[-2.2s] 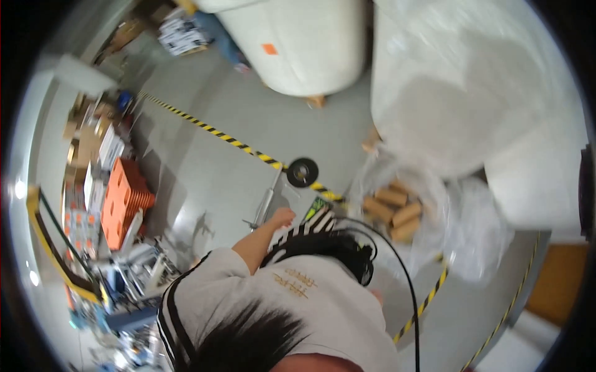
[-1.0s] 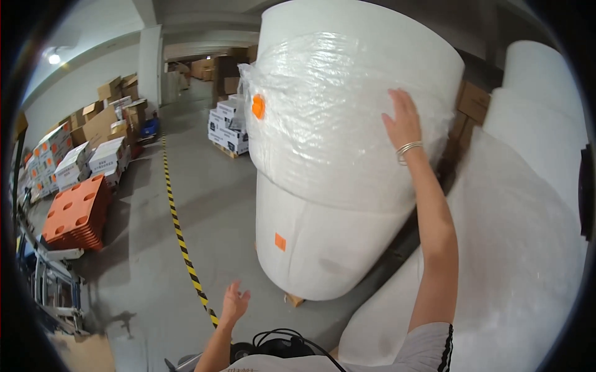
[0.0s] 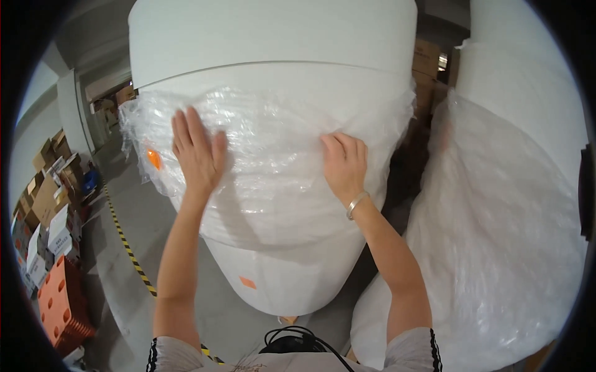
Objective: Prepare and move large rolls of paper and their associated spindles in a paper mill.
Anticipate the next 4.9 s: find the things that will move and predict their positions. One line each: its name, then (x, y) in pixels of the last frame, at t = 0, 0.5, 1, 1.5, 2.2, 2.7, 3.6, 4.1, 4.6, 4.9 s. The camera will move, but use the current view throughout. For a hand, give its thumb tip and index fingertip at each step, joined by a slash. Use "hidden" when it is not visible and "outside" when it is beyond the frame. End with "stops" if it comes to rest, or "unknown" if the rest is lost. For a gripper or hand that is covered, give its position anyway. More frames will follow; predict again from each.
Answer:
large white paper roll: (275, 28) (270, 16) (303, 29) (275, 19) (253, 5) (235, 13) (230, 9) (251, 13) (279, 14) outside
left hand: (223, 134)/(194, 111) (215, 14)/(174, 4) outside (117, 80)/(128, 82) (102, 80)/(124, 46) (100, 100)/(108, 69) (106, 91)/(113, 81) (102, 102)/(111, 68) (216, 48)/(175, 55) (246, 28)/(185, 48)
right hand: (335, 148)/(330, 139) (337, 2)/outside outside (299, 69)/(312, 25) (334, 61)/(365, 31) (349, 57)/(392, 39) (354, 54)/(388, 34) (346, 60)/(382, 29) (365, 59)/(396, 32) (366, 59)/(394, 32)

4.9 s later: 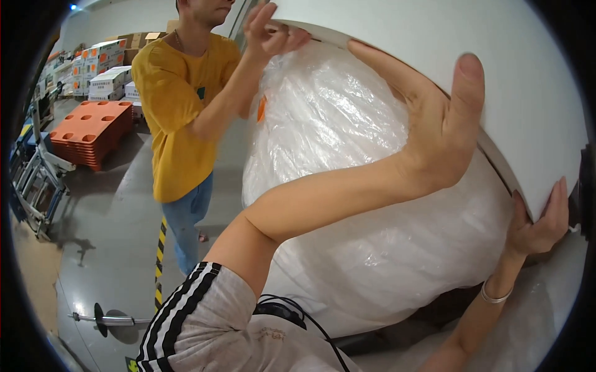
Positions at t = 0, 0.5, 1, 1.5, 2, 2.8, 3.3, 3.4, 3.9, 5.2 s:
large white paper roll: (494, 56) (429, 23) (349, 17) (319, 21) (304, 28) (322, 30) (263, 8) (257, 5) outside (349, 33)
left hand: (464, 62)/(379, 29) outside (247, 24)/(271, 28) (249, 29)/(268, 29) (274, 34)/(265, 19) (285, 35)/(271, 20) (226, 3)/outside outside (143, 15)/outside (166, 1)/outside
right hand: (518, 187)/(556, 182) (473, 92)/(498, 69) outside (272, 21)/(275, 2) (306, 36)/(305, 25) (280, 24)/(276, 15) (380, 40)/(372, 21) (419, 16)/outside unknown

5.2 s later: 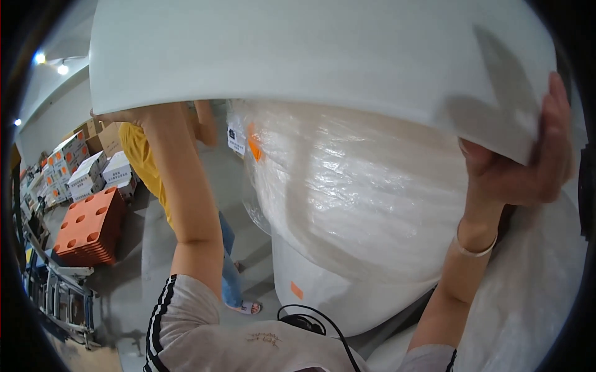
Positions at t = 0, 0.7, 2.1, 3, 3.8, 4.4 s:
large white paper roll: (317, 56) (283, 49) (225, 58) (159, 81) (124, 92) (146, 116)
left hand: (117, 83)/(134, 50) (141, 91)/(165, 83) (193, 62)/(204, 46) (119, 87)/(125, 62) (81, 118)/(90, 84) (74, 137)/(79, 106)
right hand: (437, 109)/(510, 80) (185, 79)/(183, 71) (196, 69)/(192, 57) (162, 83)/(144, 62) (260, 109)/(283, 80) (278, 88)/(256, 74)

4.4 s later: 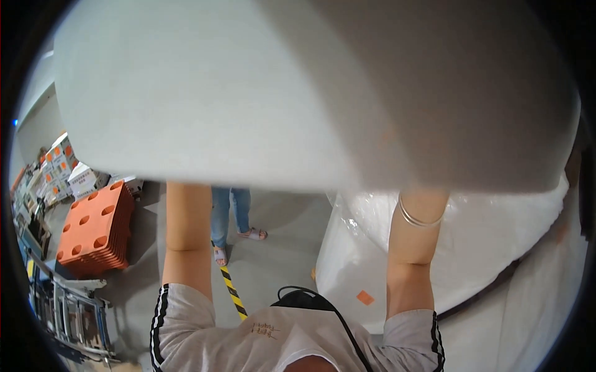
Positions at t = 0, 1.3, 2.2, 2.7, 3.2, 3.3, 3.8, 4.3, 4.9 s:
large white paper roll: (307, 93) (235, 20) (219, 172) (205, 278) (198, 317) (197, 305) (191, 293) (193, 307) (201, 307)
left hand: (67, 134)/(83, 59) (44, 95)/(63, 51) (141, 324)/(140, 308) (195, 310)/(198, 306) outside outside (191, 349)/(197, 351) (174, 343)/(182, 347) (186, 352)/(199, 360)
right hand: (487, 120)/(427, 76) (452, 69)/(386, 3) (226, 149)/(180, 141) (254, 267)/(239, 274) (242, 314)/(238, 318) (237, 297)/(232, 303) (217, 301)/(222, 284) (208, 293)/(210, 280) (218, 300)/(218, 286)

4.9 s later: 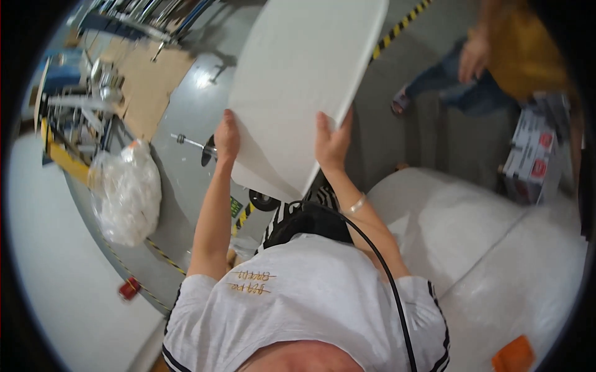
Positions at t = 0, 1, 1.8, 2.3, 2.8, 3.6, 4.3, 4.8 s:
large white paper roll: (298, 93) (313, 91) (329, 70) (328, 52) (305, 47) (251, 22) (241, 13) (223, 13)
right hand: (323, 116)/(343, 102) (369, 122)/(379, 115) (413, 87)/(412, 84) (431, 51)/(429, 52) (422, 44)/(418, 40) outside outside outside

